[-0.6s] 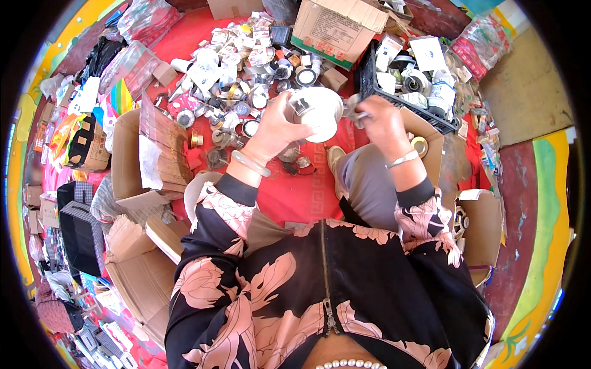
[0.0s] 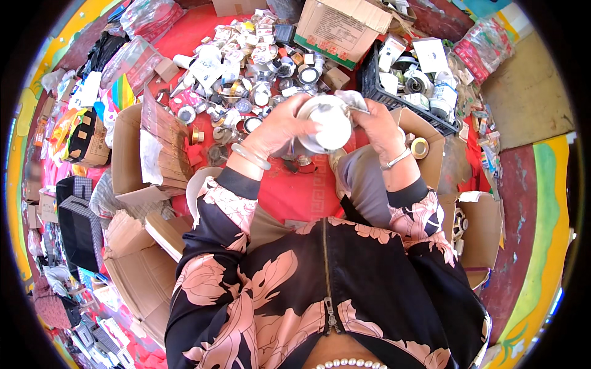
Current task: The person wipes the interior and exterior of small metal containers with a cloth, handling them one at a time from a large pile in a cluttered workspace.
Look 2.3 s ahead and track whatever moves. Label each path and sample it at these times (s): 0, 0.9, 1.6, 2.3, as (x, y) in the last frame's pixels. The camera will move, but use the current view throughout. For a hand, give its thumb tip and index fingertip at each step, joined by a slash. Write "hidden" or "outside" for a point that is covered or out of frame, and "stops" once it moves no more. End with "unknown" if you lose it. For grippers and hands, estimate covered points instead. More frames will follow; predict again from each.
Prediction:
round silver metal container: (324, 124) (319, 103) (326, 124) (327, 124)
gray wiping cloth: (351, 101) (357, 86) (323, 99) (348, 103)
left hand: (320, 124)/(320, 100) (328, 121)/(313, 92) (328, 139)/(319, 107) (333, 141)/(323, 108)
right hand: (349, 110)/(344, 101) (361, 97)/(360, 86) (341, 101)/(340, 99) (353, 108)/(349, 104)

